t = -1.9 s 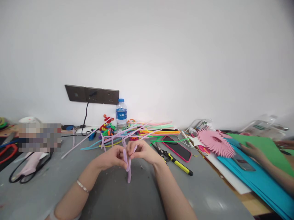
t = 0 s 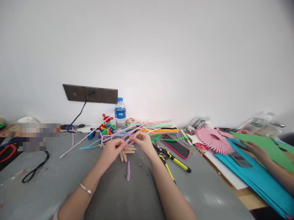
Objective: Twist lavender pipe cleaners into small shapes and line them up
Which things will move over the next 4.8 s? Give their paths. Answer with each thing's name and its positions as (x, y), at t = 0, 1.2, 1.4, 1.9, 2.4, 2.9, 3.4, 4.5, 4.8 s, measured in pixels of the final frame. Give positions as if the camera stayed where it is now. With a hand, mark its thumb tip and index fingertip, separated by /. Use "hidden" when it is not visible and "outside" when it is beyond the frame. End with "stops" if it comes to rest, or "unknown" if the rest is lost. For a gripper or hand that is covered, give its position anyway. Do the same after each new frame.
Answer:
lavender pipe cleaner, tightly folded: (127, 141) (126, 136) (126, 136) (126, 136) (125, 136) (125, 137) (125, 139) (122, 136) (119, 135)
left hand: (128, 144)/(126, 149) (126, 139)/(125, 143) (125, 138)/(124, 141) (124, 138)/(123, 141) (124, 139)/(124, 141) (125, 140)/(126, 142) (125, 141)/(125, 143) (126, 138)/(125, 139) (125, 137)/(125, 139)
right hand: (130, 138)/(134, 138) (132, 135)/(132, 133) (130, 137)/(127, 134) (130, 137)/(127, 134) (128, 139)/(127, 134) (127, 139)/(125, 135) (127, 140)/(125, 140) (127, 140)/(127, 140) (140, 130)/(140, 126)

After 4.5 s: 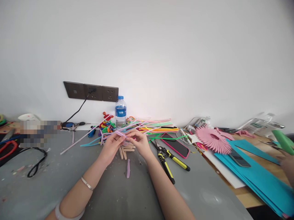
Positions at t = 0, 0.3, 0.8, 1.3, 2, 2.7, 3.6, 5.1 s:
lavender pipe cleaner, tightly folded: (122, 134) (120, 133) (118, 132) (134, 164) (132, 169) stops
left hand: (126, 136)/(125, 137) (125, 135)/(125, 137) (123, 135)/(120, 129) (137, 161)/(137, 160) (125, 137)/(126, 137) (128, 138)/(129, 139) (128, 143)/(130, 144) (122, 138)/(123, 135)
right hand: (127, 138)/(127, 138) (140, 129)/(140, 125) (129, 142)/(127, 141) (135, 140)/(129, 140) (136, 134)/(128, 132) (133, 132)/(131, 134) (130, 136)/(128, 136) (132, 134)/(132, 135)

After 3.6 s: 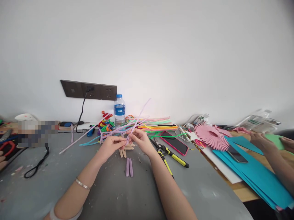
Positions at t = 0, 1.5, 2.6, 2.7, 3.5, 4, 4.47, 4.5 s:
lavender pipe cleaner with long tail: (128, 138) (126, 133) (123, 133) (123, 133) (129, 140) (130, 141) (129, 139) (128, 139)
left hand: (128, 141)/(129, 143) (122, 137)/(122, 134) (122, 133)/(122, 133) (123, 133)/(122, 134) (132, 144)/(131, 144) (132, 145)/(132, 148) (130, 143)/(128, 152) (129, 143)/(128, 152)
right hand: (129, 134)/(127, 134) (131, 132)/(131, 133) (126, 136)/(127, 136) (125, 136)/(127, 137) (131, 140)/(130, 139) (131, 140)/(131, 138) (129, 137)/(130, 135) (129, 137)/(130, 135)

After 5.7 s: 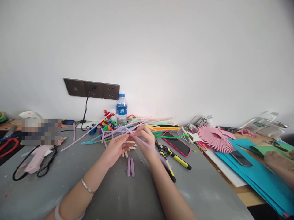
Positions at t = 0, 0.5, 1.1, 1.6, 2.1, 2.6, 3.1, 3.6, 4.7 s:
lavender pipe cleaner with long tail: (130, 133) (124, 133) (132, 145) (131, 145) (131, 139) (130, 136) (128, 135) (129, 136) (131, 140)
left hand: (129, 135)/(132, 138) (125, 134)/(126, 134) (135, 149)/(134, 153) (135, 146)/(136, 149) (134, 141)/(132, 149) (132, 139)/(132, 148) (128, 134)/(128, 135) (129, 137)/(129, 138) (131, 141)/(129, 142)
right hand: (133, 134)/(133, 138) (129, 139)/(126, 139) (134, 143)/(133, 142) (132, 141)/(134, 141) (132, 135)/(135, 136) (132, 135)/(133, 133) (135, 132)/(136, 133) (134, 133)/(136, 134) (131, 139)/(132, 138)

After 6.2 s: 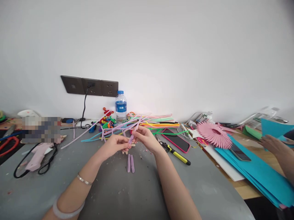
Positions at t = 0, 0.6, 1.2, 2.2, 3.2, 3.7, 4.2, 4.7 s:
lavender pipe cleaner with long tail: (131, 139) (129, 138) (129, 137) (127, 138) (129, 143) (127, 139) (127, 133) (125, 133)
left hand: (132, 144)/(132, 147) (129, 135)/(130, 139) (130, 137)/(130, 137) (130, 136)/(130, 137) (135, 146)/(131, 151) (130, 136)/(129, 145) (129, 136)/(129, 138) (128, 133)/(127, 134)
right hand: (133, 132)/(133, 134) (134, 134)/(136, 133) (132, 132)/(133, 131) (131, 132)/(132, 132) (136, 126)/(137, 127) (129, 132)/(128, 133) (134, 127)/(133, 127) (136, 125)/(136, 127)

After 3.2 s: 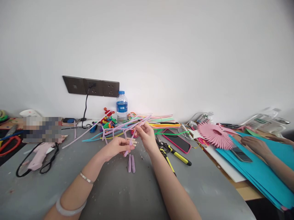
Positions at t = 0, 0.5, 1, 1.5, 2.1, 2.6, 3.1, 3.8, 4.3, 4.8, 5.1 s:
lavender pipe cleaner with long tail: (130, 143) (128, 139) (128, 134) (127, 134) (127, 136) (128, 141) (126, 138) (125, 136) (126, 138) (127, 137) (127, 134)
left hand: (136, 146)/(132, 151) (131, 136)/(130, 145) (130, 136)/(130, 138) (129, 133)/(129, 135) (128, 140)/(125, 141) (131, 139)/(129, 141) (129, 133)/(127, 138) (129, 134)/(125, 134) (129, 134)/(126, 135) (128, 133)/(127, 133) (130, 135)/(129, 132)
right hand: (137, 126)/(138, 127) (131, 133)/(129, 133) (135, 127)/(134, 127) (137, 125)/(137, 127) (129, 133)/(130, 135) (131, 134)/(130, 138) (129, 131)/(130, 133) (130, 129)/(129, 134) (129, 132)/(130, 136) (128, 132)/(130, 136) (133, 130)/(133, 130)

